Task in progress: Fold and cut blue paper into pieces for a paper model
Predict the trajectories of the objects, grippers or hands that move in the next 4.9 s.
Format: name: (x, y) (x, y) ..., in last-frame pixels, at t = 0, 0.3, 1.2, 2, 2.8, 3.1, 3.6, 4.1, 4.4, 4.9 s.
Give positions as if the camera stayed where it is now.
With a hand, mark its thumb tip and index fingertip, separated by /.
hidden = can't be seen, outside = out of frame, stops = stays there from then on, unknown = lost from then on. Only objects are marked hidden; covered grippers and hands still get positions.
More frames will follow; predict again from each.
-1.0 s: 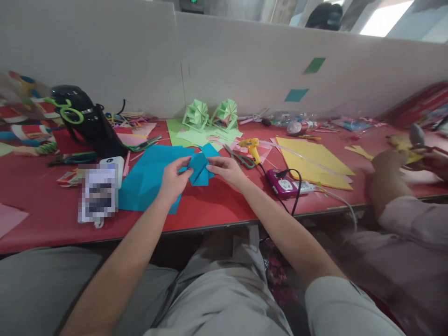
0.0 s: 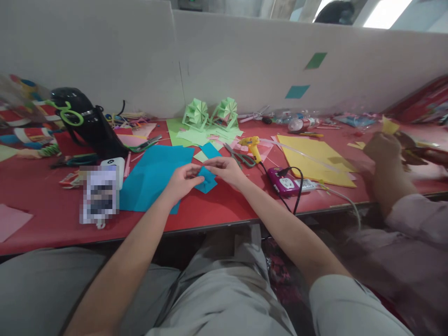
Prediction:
small folded blue paper: (206, 179) (200, 172) (206, 176) (203, 169) (206, 173) (207, 173) (208, 171) (207, 169) (207, 167) (212, 178)
left hand: (206, 177)/(204, 169) (199, 169)/(198, 166) (202, 170)/(200, 165) (200, 168)/(198, 168) (207, 172)/(203, 175) (207, 172)/(203, 174) (207, 173)/(203, 174) (203, 170)/(200, 172) (202, 169)/(198, 171) (207, 175)/(205, 175)
right hand: (207, 168)/(203, 164) (205, 168)/(204, 167) (207, 167)/(200, 162) (205, 168)/(208, 172) (207, 167)/(211, 173) (207, 168)/(210, 173) (207, 166)/(209, 169) (204, 171)/(200, 168) (212, 161)/(204, 157) (205, 169)/(204, 168)

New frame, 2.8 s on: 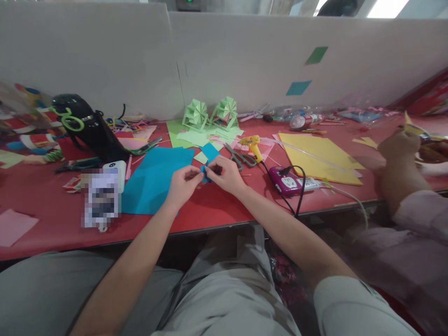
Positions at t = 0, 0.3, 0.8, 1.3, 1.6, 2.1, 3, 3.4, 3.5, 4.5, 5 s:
small folded blue paper: (206, 174) (206, 174) (208, 172) (207, 170) (206, 169) (211, 179) (211, 184) (209, 180) (209, 177) (197, 173) (199, 177)
left hand: (206, 173)/(203, 176) (206, 174)/(203, 175) (207, 174)/(202, 175) (203, 171)/(199, 173) (201, 170)/(198, 173) (206, 176)/(204, 176) (207, 177)/(204, 175) (202, 168)/(202, 169) (203, 169)/(202, 167) (191, 163)/(192, 166) (195, 165)/(195, 170)
right hand: (206, 168)/(210, 174) (206, 169)/(210, 174) (206, 167)/(208, 170) (203, 172)/(199, 169) (211, 162)/(203, 158) (204, 170)/(204, 169) (206, 169)/(209, 172) (208, 165)/(211, 169) (209, 163)/(213, 167) (205, 168)/(209, 172) (205, 171)/(209, 174)

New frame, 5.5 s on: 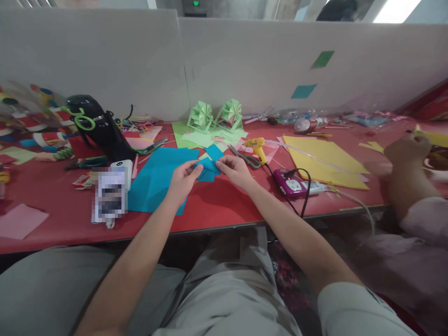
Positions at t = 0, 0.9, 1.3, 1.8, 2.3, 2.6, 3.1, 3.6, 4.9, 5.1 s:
small folded blue paper: (208, 170) (203, 169) (204, 171) (205, 172) (204, 184) (199, 173) (213, 176) (213, 180) (209, 179) (210, 177)
left hand: (203, 164)/(203, 162) (192, 158)/(195, 159) (194, 159)/(197, 163) (196, 162)/(197, 163) (210, 174)/(208, 175) (200, 163)/(198, 165) (208, 173)/(206, 174) (207, 171)/(207, 171) stops
right hand: (215, 163)/(218, 168) (214, 164)/(218, 168) (214, 166)/(217, 169) (214, 165)/(217, 169) (210, 173)/(211, 175) (207, 178)/(207, 176) (212, 168)/(213, 169) (210, 172)/(211, 172) (209, 172)/(210, 170) (209, 170)/(208, 168)

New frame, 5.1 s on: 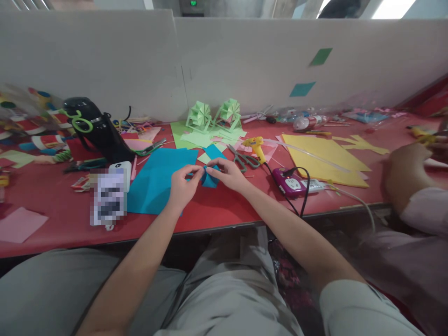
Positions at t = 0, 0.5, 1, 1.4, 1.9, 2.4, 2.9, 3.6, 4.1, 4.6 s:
small folded blue paper: (209, 177) (212, 179) (213, 181) (216, 174) (211, 170) (202, 170) (202, 168) (201, 171) stops
left hand: (204, 169)/(205, 172) (206, 171)/(206, 173) (208, 173)/(207, 174) (215, 177)/(210, 172) (205, 172)/(201, 168) (195, 162)/(190, 159) (195, 162)/(195, 163) (202, 165)/(198, 165) (204, 169)/(201, 168) (201, 166)/(197, 165)
right hand: (207, 170)/(207, 169) (207, 170)/(207, 174) (208, 172)/(207, 172) (211, 165)/(212, 166) (214, 161)/(216, 163) (212, 166)/(214, 169) (212, 165)/(214, 168) (212, 167)/(214, 170) (208, 170)/(211, 177) (208, 170)/(214, 175)

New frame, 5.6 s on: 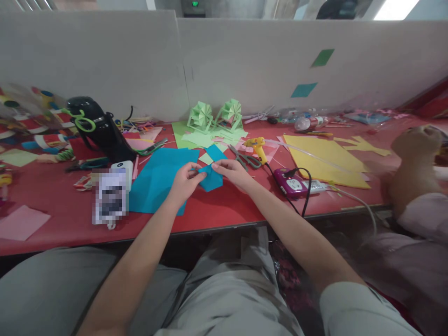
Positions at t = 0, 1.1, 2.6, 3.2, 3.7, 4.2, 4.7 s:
small folded blue paper: (210, 178) (212, 182) (202, 174) (201, 175) (205, 176) (209, 178) (210, 174)
left hand: (208, 173)/(203, 171) (208, 171)/(208, 175) (201, 165)/(197, 164) (196, 163)/(196, 165) (207, 170)/(202, 169) (209, 173)/(206, 171) (207, 170)/(202, 171)
right hand: (212, 166)/(212, 171) (209, 174)/(211, 177) (209, 173)/(216, 177) (208, 176)/(215, 179) (211, 173)/(217, 176) (209, 174)/(215, 179) (211, 170)/(222, 177)

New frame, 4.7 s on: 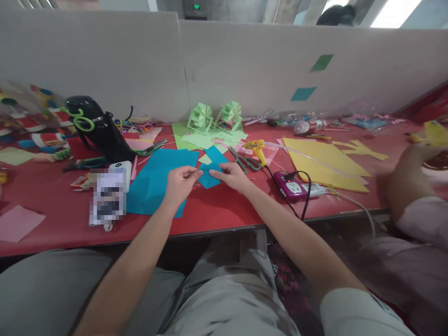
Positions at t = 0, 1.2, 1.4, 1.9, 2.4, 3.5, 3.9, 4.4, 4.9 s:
small folded blue paper: (209, 175) (209, 179) (211, 183) (209, 183) (206, 183) (208, 189) stops
left hand: (206, 172)/(201, 172) (204, 176)/(204, 166) (207, 178)/(206, 173) (206, 177)/(201, 179) (205, 177)/(199, 178) (203, 183)/(202, 186) (201, 184)/(206, 185) (200, 184)/(204, 187) (205, 186)/(205, 187)
right hand: (210, 172)/(221, 179) (211, 173)/(206, 169) (211, 175)/(206, 174) (209, 175)/(210, 169) (210, 175)/(208, 173) (214, 182)/(210, 184) (214, 186)/(211, 188) stops

